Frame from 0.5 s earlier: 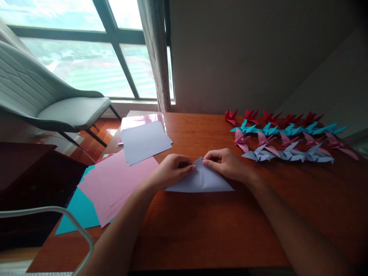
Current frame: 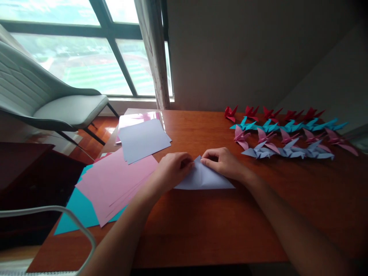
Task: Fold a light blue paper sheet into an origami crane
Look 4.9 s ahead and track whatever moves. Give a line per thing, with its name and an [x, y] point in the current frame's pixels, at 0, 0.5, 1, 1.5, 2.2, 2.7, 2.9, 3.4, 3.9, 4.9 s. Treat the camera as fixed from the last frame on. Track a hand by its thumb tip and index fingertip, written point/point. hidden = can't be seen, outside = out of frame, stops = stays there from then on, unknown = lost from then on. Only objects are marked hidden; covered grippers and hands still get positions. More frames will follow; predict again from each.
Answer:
left hand: [192, 164]/[192, 166] [215, 197]/[209, 174] [213, 196]/[208, 174] [213, 196]/[209, 175] [214, 208]/[208, 184] [228, 235]/[210, 192] [237, 243]/[218, 193] [249, 251]/[225, 191] [243, 273]/[231, 189] [236, 263]/[214, 194]

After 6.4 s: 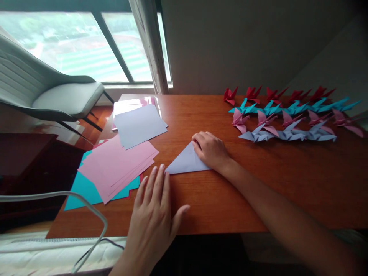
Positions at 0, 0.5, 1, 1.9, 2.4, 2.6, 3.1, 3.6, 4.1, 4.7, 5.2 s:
light blue creased paper sheet: [193, 160] [195, 157] [202, 136] [193, 117] [187, 110] [183, 110] [198, 114] [204, 115] [196, 112] [193, 111] [190, 114]
left hand: [185, 203]/[171, 171] [193, 208]/[183, 173] [199, 155]/[199, 155] [199, 122]/[197, 124] [195, 120]/[195, 127] [195, 120]/[197, 126] [200, 122]/[203, 129] [202, 125]/[202, 126] [194, 119]/[193, 123] [167, 110]/[178, 117] [182, 114]/[187, 123]
right hand: [195, 143]/[194, 144] [194, 145]/[191, 135] [208, 125]/[207, 124] [209, 121]/[209, 122] [215, 115]/[209, 111] [213, 117]/[205, 112] [210, 119]/[203, 126] [204, 124]/[197, 127] [219, 115]/[209, 118] [217, 116]/[206, 120] [211, 120]/[203, 127]

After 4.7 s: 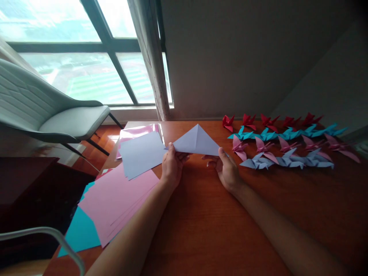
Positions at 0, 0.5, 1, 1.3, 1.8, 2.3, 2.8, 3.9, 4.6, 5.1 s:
light blue creased paper sheet: [197, 142] [194, 144] [194, 145] [193, 144] [192, 142] [192, 139] [198, 149] [196, 153] [207, 146] [198, 154]
left hand: [172, 141]/[182, 147] [187, 145]/[191, 153] [196, 151]/[198, 157] [197, 153]/[198, 159] [198, 152]/[197, 158] [190, 148]/[191, 153] [190, 147]/[189, 159] [190, 147]/[193, 151] [183, 143]/[191, 145] [194, 153]/[193, 151]
right hand: [220, 148]/[209, 149] [214, 151]/[206, 156] [213, 151]/[204, 160] [211, 151]/[203, 160] [212, 150]/[202, 161] [209, 151]/[200, 159] [213, 153]/[202, 165] [203, 164]/[200, 165] [215, 154]/[216, 160] [213, 155]/[211, 155]

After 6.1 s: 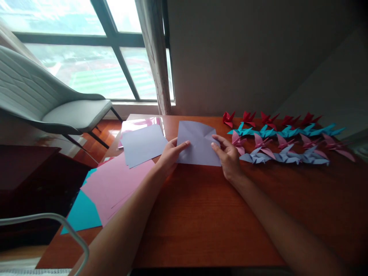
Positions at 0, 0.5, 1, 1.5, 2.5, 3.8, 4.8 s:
left hand: [191, 142]/[191, 142] [191, 142]/[191, 141] [189, 141]/[181, 126] [188, 141]/[186, 129] [186, 138]/[176, 124] [190, 140]/[190, 144] [189, 138]/[188, 143]
right hand: [212, 145]/[212, 136] [212, 144]/[212, 139] [212, 145]/[214, 136] [216, 142]/[219, 135] [213, 145]/[215, 145] [215, 141]/[214, 144] [219, 140]/[218, 140]

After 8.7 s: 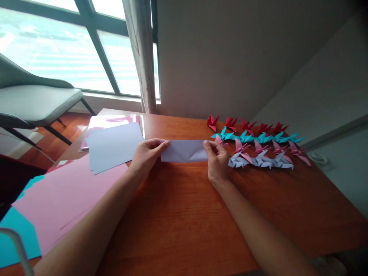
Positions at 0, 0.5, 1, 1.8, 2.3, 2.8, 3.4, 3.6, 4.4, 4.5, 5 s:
light blue creased paper sheet: [185, 151] [185, 151] [185, 151] [186, 152] [187, 152] [186, 152] [186, 152] [186, 152] [182, 151] [182, 151] [172, 180]
left hand: [172, 143]/[171, 145] [172, 143]/[171, 144] [172, 142]/[171, 144] [172, 143]/[171, 147] [172, 144]/[170, 146] [172, 145]/[169, 146] [171, 144]/[170, 146] [171, 144]/[170, 145] [168, 144]/[166, 145] [168, 144]/[165, 145] [155, 171]/[152, 172]
right hand: [206, 142]/[204, 144] [206, 142]/[203, 145] [206, 142]/[203, 145] [207, 142]/[205, 145] [207, 142]/[205, 145] [207, 142]/[205, 144] [207, 142]/[206, 145] [207, 142]/[205, 145] [201, 143]/[200, 146] [201, 144]/[199, 147] [195, 168]/[196, 171]

